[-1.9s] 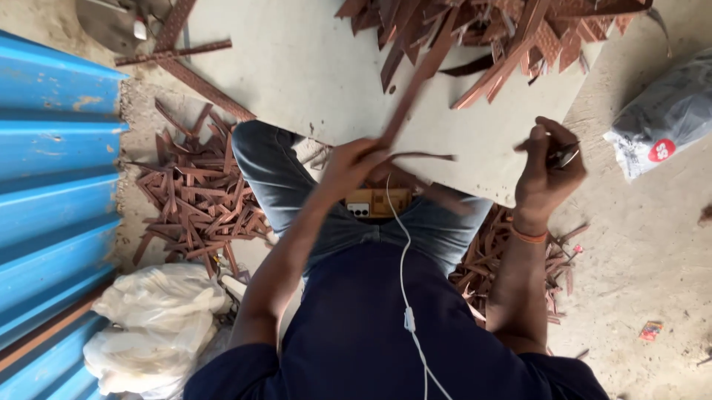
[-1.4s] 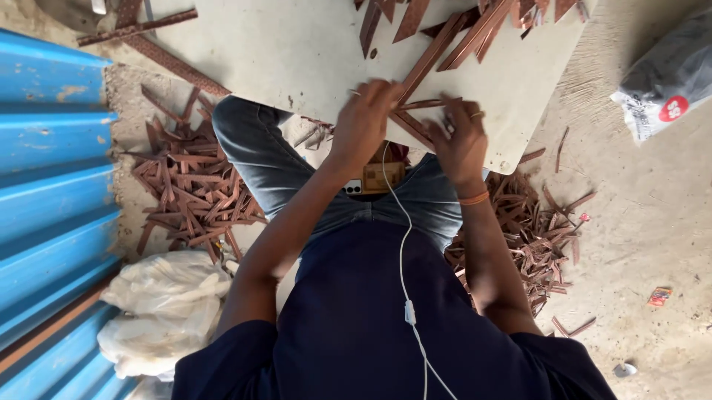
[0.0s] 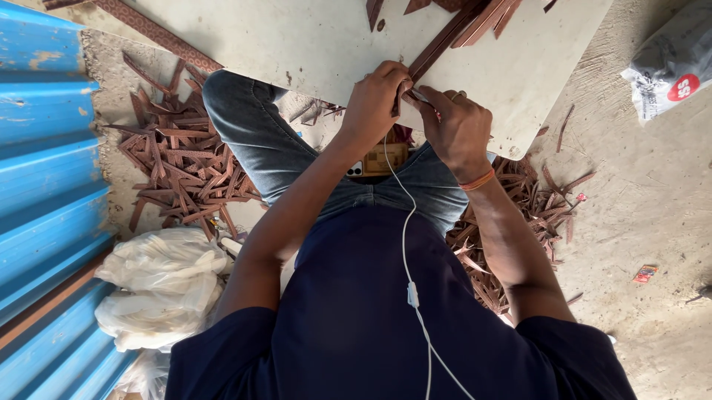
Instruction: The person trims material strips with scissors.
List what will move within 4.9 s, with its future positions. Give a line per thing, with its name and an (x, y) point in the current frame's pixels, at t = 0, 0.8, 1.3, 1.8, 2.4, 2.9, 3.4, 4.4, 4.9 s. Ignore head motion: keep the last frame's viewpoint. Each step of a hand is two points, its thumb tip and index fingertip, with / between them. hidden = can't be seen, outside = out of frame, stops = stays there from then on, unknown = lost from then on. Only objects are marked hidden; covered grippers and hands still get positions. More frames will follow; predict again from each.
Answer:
left hand: (408, 87)/(404, 83) (411, 92)/(405, 84) (404, 81)/(403, 79) (405, 88)/(404, 84) (393, 81)/(396, 76) (396, 86)/(396, 81) (393, 78)/(392, 74) stops
right hand: (416, 98)/(423, 88) (414, 96)/(420, 88) (426, 97)/(427, 80) (428, 96)/(425, 82) (422, 84)/(421, 79) (421, 88)/(428, 84) (414, 91)/(426, 88) (411, 98)/(423, 92) (415, 99)/(425, 89)

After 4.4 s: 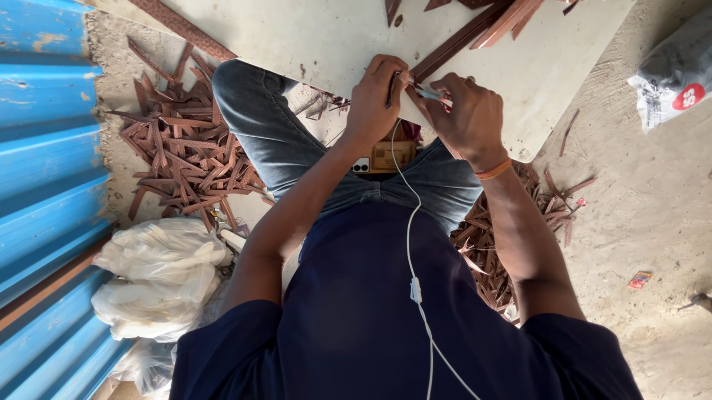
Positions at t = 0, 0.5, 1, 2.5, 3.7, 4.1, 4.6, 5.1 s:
small thread-snip scissors: (432, 96) (432, 94) (423, 85) (416, 86) (411, 89) (415, 83) (409, 82) (406, 80)
left hand: (404, 75)/(403, 71) (401, 73)/(403, 73) (396, 73)/(396, 69) (391, 69)/(391, 68) (385, 63)/(386, 69) (381, 59)/(384, 66) (380, 62)/(383, 69) (375, 58)/(381, 68)
right hand: (422, 96)/(434, 91) (426, 98)/(436, 88) (418, 88)/(428, 80) (411, 89)/(425, 85) (409, 95)/(420, 86) (412, 89)/(422, 82) (401, 86)/(418, 80) (408, 84)/(418, 79)

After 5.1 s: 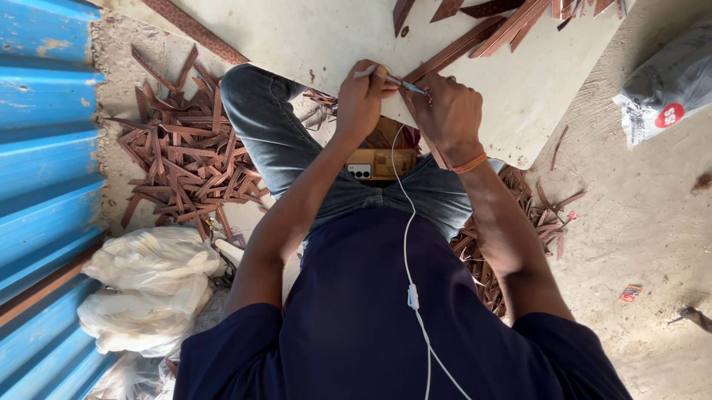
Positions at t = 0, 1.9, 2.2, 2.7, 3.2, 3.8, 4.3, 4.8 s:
small thread-snip scissors: (414, 89) hidden (477, 29) (435, 115) (442, 109) (553, 87) (471, 105) (483, 112)
brown V-shaped strap: hidden hidden (395, 42) (343, 65) (270, 16) (286, 38) stops
brown V-shaped strap: hidden hidden (448, 115) (416, 117) (421, 112) (451, 108) (430, 86) (444, 109)
left hand: (383, 67)/(388, 77) (342, 140)/(323, 111) (391, 78)/(387, 69) (345, 72)/(357, 65) (281, 21)/(217, 7) (442, 138)/(445, 114) (424, 105)/(426, 103) (408, 97)/(413, 100)
right hand: (415, 92)/(425, 88) outside (434, 42)/(447, 5) (413, 115)/(428, 94) (427, 110)/(438, 104) (515, 75)/(504, 79) (450, 106)/(461, 109) (449, 107)/(468, 78)

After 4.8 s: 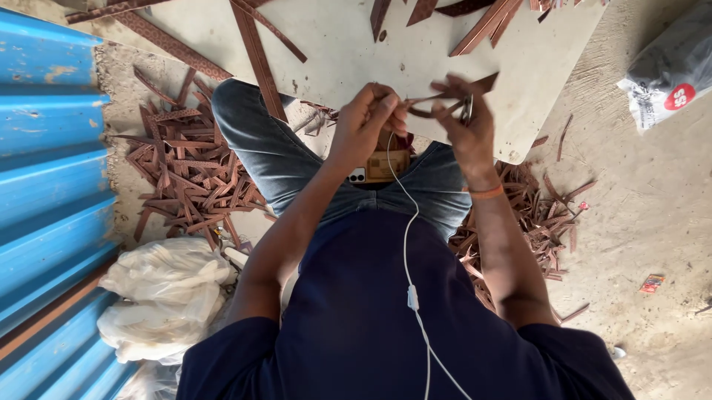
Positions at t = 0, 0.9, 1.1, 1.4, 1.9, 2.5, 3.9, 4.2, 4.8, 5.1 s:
small thread-snip scissors: (467, 109) (442, 115) (440, 106) (452, 98) (454, 103) (458, 110) (343, 57) (341, 76) (397, 117) (239, 199)
brown V-shaped strap: (256, 50) (256, 50) (256, 50) (256, 50) (256, 50) (256, 50) (274, 33) (291, 44) (333, 89) (161, 224)
brown V-shaped strap: (428, 109) (424, 90) (426, 79) (428, 77) (429, 83) (433, 89) hidden hidden hidden hidden
left hand: (391, 100)/(397, 103) (370, 102)/(368, 88) (420, 112)/(415, 87) (414, 114)/(414, 95) (416, 104)/(414, 101) (339, 119)/(342, 119) (309, 63)/(304, 50) (303, 55)/(304, 55) (297, 123)/(303, 127) (337, 131)/(333, 129)
right hand: (434, 107)/(450, 76) (429, 128)/(440, 110) (428, 120)/(437, 91) (437, 100)/(447, 92) (438, 106)/(455, 91) (441, 109)/(447, 108) (315, 68)/(319, 53) (321, 85)/(347, 89) (377, 124)/(375, 113) (245, 191)/(205, 173)

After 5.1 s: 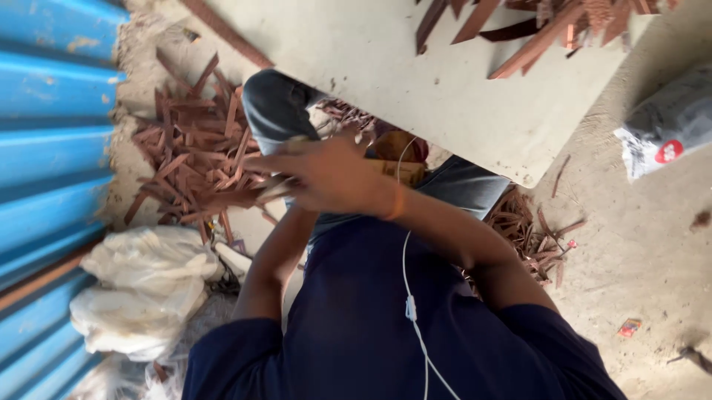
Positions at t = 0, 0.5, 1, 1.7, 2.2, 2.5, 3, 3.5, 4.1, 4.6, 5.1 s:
small thread-snip scissors: (276, 189) (382, 173) (474, 159) (474, 107) (484, 124) (489, 133) (492, 133) (448, 132) (463, 124) (458, 122) (469, 128)
brown V-shaped strap: hidden hidden (451, 82) (428, 94) (474, 162) (450, 89) (446, 88) (459, 86) stops
left hand: (361, 137)/(356, 134) (382, 146)/(382, 139) (441, 88)/(452, 81) (410, 112)/(412, 109) (444, 163)/(462, 132) (447, 93)/(438, 78) (455, 129)/(463, 111) (446, 112)/(435, 107) (443, 104)/(440, 103) (443, 105)/(438, 105) (435, 104)/(435, 102)
right hand: (282, 182)/(248, 159) (594, 4)/(599, 7) (469, 145)/(466, 143) (442, 112)/(436, 117) (468, 162)/(461, 156) (471, 130)/(482, 121) (481, 124)/(484, 116) (457, 123)/(446, 120) (454, 125)/(464, 114) stops

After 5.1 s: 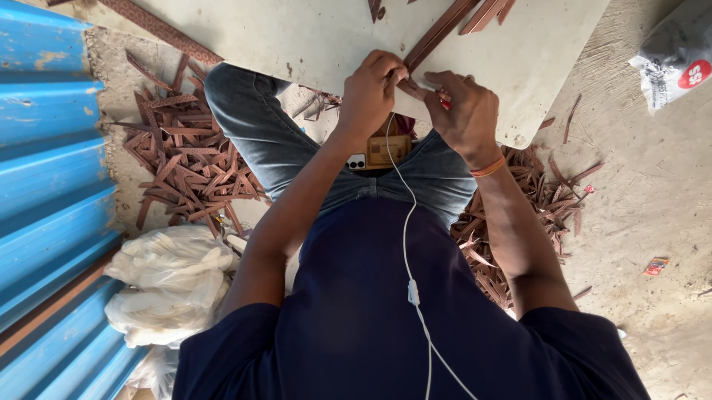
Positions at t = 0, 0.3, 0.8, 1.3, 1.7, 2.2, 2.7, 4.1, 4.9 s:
small thread-snip scissors: (438, 94) (425, 85) (419, 79) (420, 83) (423, 85) (423, 82) (418, 80) (415, 80) (436, 99)
brown V-shaped strap: (419, 53) (419, 53) (415, 53) (415, 55) (415, 54) (415, 54) (416, 55) (414, 58) (418, 68)
left hand: (401, 73)/(400, 71) (403, 73)/(402, 72) (396, 79)/(397, 76) (402, 76)/(398, 76) (396, 68)/(393, 71) (390, 69)/(392, 68) (393, 69)/(393, 69) (382, 69)/(380, 67) (297, 103)/(304, 101)
right hand: (425, 88)/(429, 79) (424, 87)/(427, 75) (420, 77)/(422, 76) (419, 83)/(422, 79) (418, 87)/(421, 78) (422, 82)/(426, 78) (420, 83)/(429, 79) (415, 82)/(426, 78) (413, 107)/(429, 90)

